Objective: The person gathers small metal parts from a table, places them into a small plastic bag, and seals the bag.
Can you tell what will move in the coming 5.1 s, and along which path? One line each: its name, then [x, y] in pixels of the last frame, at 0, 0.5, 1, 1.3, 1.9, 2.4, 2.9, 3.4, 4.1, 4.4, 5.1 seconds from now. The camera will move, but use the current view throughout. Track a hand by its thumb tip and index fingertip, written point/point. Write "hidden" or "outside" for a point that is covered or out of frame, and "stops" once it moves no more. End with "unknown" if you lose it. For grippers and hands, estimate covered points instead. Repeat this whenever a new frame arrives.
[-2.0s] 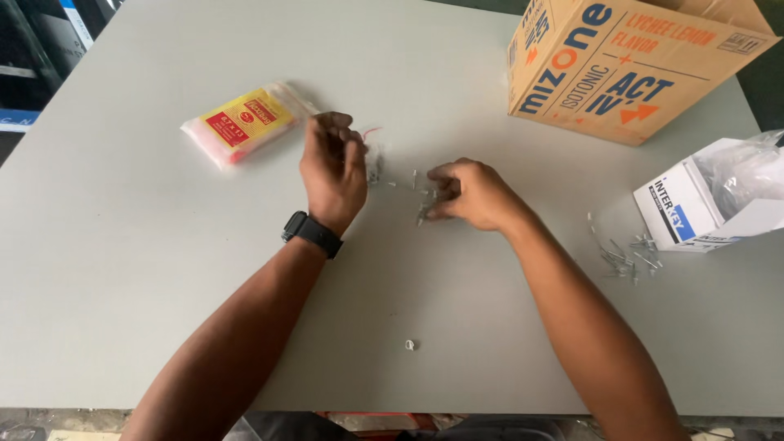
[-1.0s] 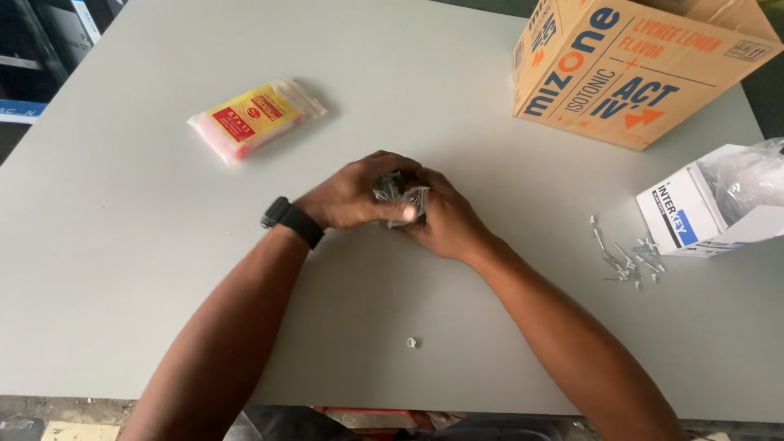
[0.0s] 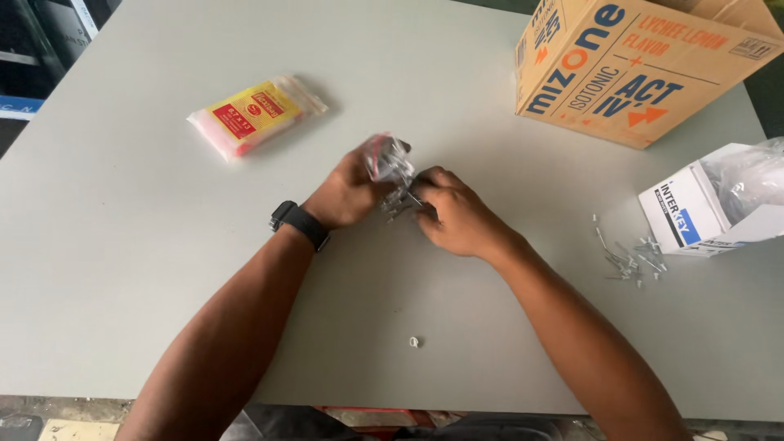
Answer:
small clear zip bag of rivets: [387, 160] [377, 149] [391, 161] [396, 170] [408, 179] [367, 154] [391, 161] [410, 178] [414, 176] [440, 200] [436, 185]
small bunch of metal rivets: [402, 201] [398, 210] [414, 193] [437, 180] [423, 167] hidden hidden hidden hidden hidden hidden
few loose metal rivets: hidden hidden hidden [430, 218] [430, 218] [430, 218] [429, 215] [429, 162] hidden hidden hidden
left hand: [382, 153]/[387, 143] [393, 181]/[391, 156] [416, 196]/[399, 153] [421, 202]/[409, 158] [423, 208]/[413, 163] [389, 147]/[374, 137] [420, 197]/[408, 159] [425, 201]/[414, 164] [428, 207]/[427, 157] [430, 189]/[426, 190] [419, 195]/[418, 174]
right hand: [395, 228]/[401, 196] [409, 212]/[403, 205] [427, 191]/[420, 185] [445, 152]/[443, 138] [420, 171]/[430, 152] [425, 219]/[427, 210] [434, 188]/[434, 190] [432, 158]/[430, 155] [435, 169]/[438, 173] [438, 171]/[448, 167] [457, 184]/[460, 175]

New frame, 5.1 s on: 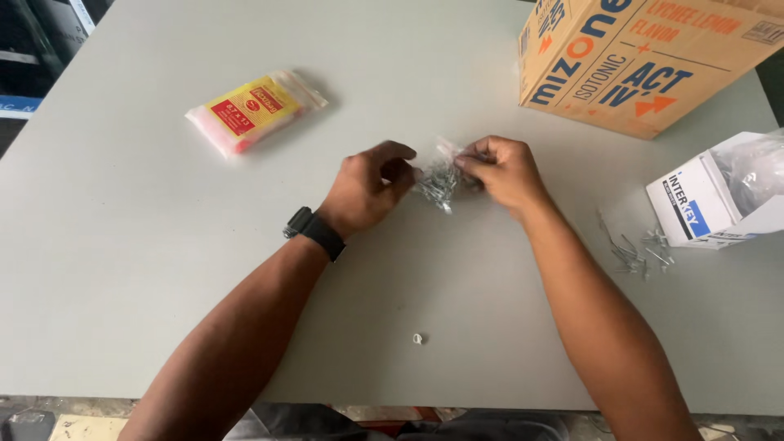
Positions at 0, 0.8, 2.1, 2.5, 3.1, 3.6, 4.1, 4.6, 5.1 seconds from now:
small clear zip bag of rivets: [440, 180] [437, 193] [450, 180] [439, 174] [453, 189] [446, 194] [442, 196] [433, 191] [428, 187]
left hand: [422, 190]/[422, 169] [430, 184]/[433, 171] [450, 250]/[455, 200] [421, 188]/[426, 164] [435, 207]/[428, 188] [430, 168]/[431, 169] [433, 170]/[432, 174] [415, 155]/[416, 162] [421, 159]/[418, 160]
right hand: [462, 179]/[464, 169] [460, 172]/[465, 167] [451, 171]/[456, 166] [468, 146]/[473, 143] [458, 146]/[464, 142] [442, 165]/[442, 159] [444, 170]/[446, 169] [464, 160]/[465, 159] [463, 156]/[466, 158]

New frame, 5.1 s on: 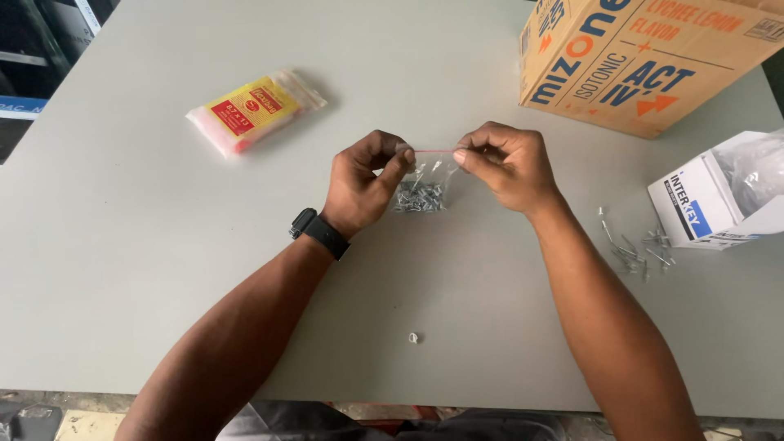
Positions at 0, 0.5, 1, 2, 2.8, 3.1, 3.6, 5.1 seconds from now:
small clear zip bag of rivets: [423, 185] [419, 192] [419, 191] [423, 188] [421, 183] [421, 182] [421, 168] [421, 193]
left hand: [415, 157]/[413, 158] [423, 171]/[421, 169] [415, 163]/[416, 162] [417, 158]/[415, 160] [405, 152]/[404, 155] [405, 149]/[405, 152] [417, 178]/[405, 132] [409, 195]/[415, 175]
right hand: [458, 153]/[461, 156] [436, 160]/[436, 161] [451, 156]/[450, 159] [433, 158]/[434, 158] [455, 151]/[458, 148] [459, 151]/[463, 146] [419, 183]/[436, 137] [425, 195]/[420, 171]

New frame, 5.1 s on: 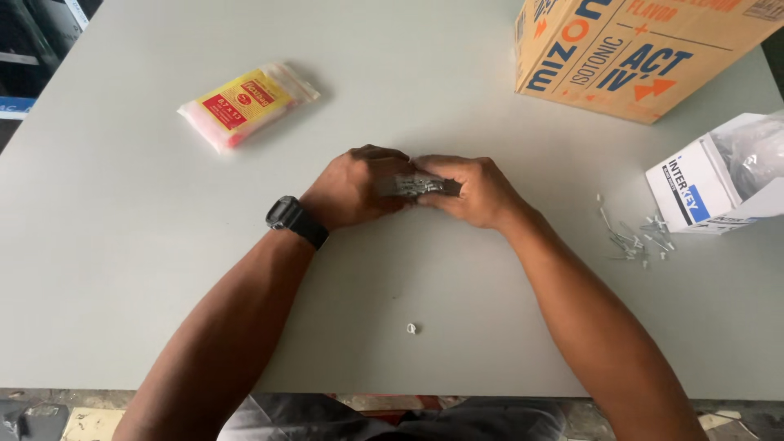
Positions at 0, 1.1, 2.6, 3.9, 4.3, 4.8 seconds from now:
small clear zip bag of rivets: [418, 185] [422, 169] hidden hidden hidden hidden
white Interkey box: [712, 181] [712, 181] [697, 193] [464, 178] [420, 166] [417, 162]
large clear plastic bag of rivets: [755, 152] [755, 152] [763, 143] [514, 172] [451, 183] [450, 177]
left hand: [405, 188]/[412, 167] [383, 186]/[383, 182] [388, 151]/[387, 145] [486, 186]/[489, 134] [407, 132]/[404, 92] [389, 120]/[395, 97]
right hand: [422, 188]/[417, 163] [434, 177]/[429, 163] [757, 148]/[769, 160] [499, 189]/[500, 181] [423, 198]/[430, 180] [432, 191]/[435, 190]

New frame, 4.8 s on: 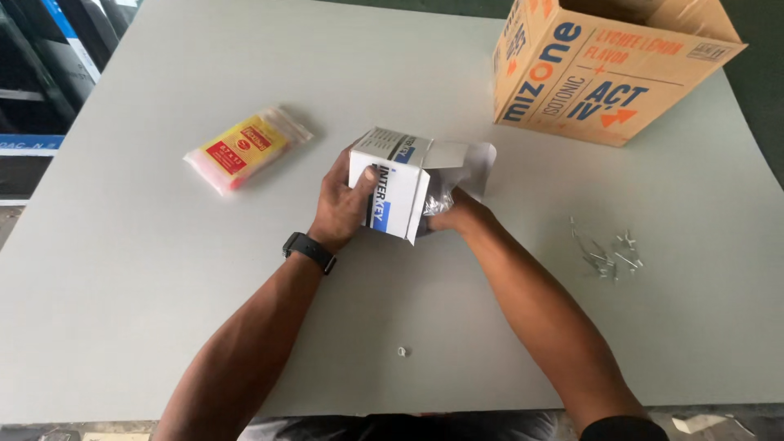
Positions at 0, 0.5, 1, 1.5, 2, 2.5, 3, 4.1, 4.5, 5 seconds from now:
white Interkey box: [407, 183] [470, 153] [519, 152] [499, 148] [488, 117] [480, 117] [475, 115] [456, 94] [454, 93] [448, 85]
large clear plastic bag of rivets: [437, 196] [515, 149] [567, 180] [560, 176] [540, 177] [549, 190] [546, 181] [507, 169] [509, 166] [498, 171]
heap of metal rivets: hidden hidden hidden hidden hidden hidden hidden [534, 212] [524, 220] [513, 222]
left hand: [374, 161]/[380, 137] [455, 116]/[453, 137] [498, 112]/[495, 134] [481, 121]/[482, 125] [510, 160]/[516, 140] [527, 180]/[506, 155] [506, 175]/[501, 175] [444, 144]/[449, 115] [427, 132]/[432, 124] [401, 121]/[409, 114]
right hand: [421, 210]/[425, 207] [525, 149]/[520, 149] [557, 203]/[563, 179] [532, 194]/[566, 171] [508, 188]/[511, 171] [535, 213]/[544, 196] [538, 198]/[543, 188] [526, 219]/[527, 195] [497, 236]/[516, 185] [495, 236]/[515, 203]

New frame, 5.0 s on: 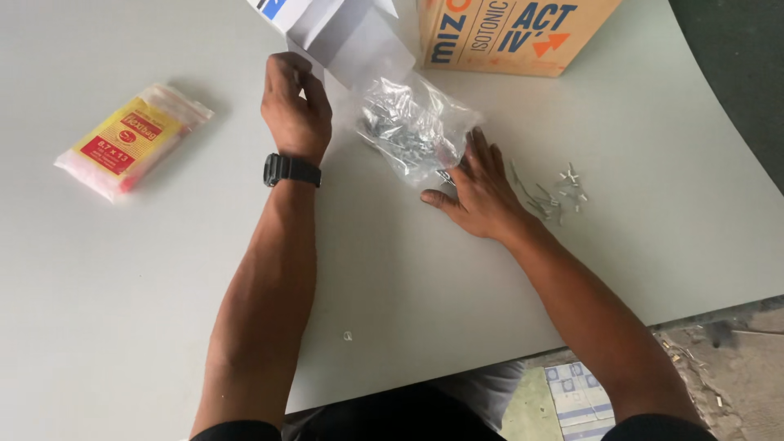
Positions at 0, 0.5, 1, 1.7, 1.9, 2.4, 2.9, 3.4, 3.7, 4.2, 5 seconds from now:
white Interkey box: [333, 31] [353, 34] [403, 36] [493, 92] [485, 90] [492, 97] [495, 86] [507, 90] [509, 83] [498, 84] [325, 25]
large clear plastic bag of rivets: [414, 125] [413, 133] [374, 112] stops
heap of metal rivets: [446, 176] [456, 173] [467, 169] stops
left hand: [296, 82]/[302, 72] [293, 71]/[298, 56] [364, 68]/[373, 54] [436, 123]/[419, 69] [435, 132]/[430, 85] [430, 133]/[427, 116] [440, 113]/[434, 83] [430, 100]/[435, 82] [436, 101]/[432, 91] [413, 75]/[410, 67] [305, 24]/[316, 51]
right hand: [426, 195]/[445, 156] [424, 194]/[433, 137] [495, 130]/[502, 111] [524, 138]/[525, 111] [529, 140]/[533, 123] [538, 152]/[539, 131] [542, 129]/[548, 113] [572, 104]/[564, 122] [572, 103]/[570, 135] [583, 121]/[567, 123] [508, 166]/[538, 109]

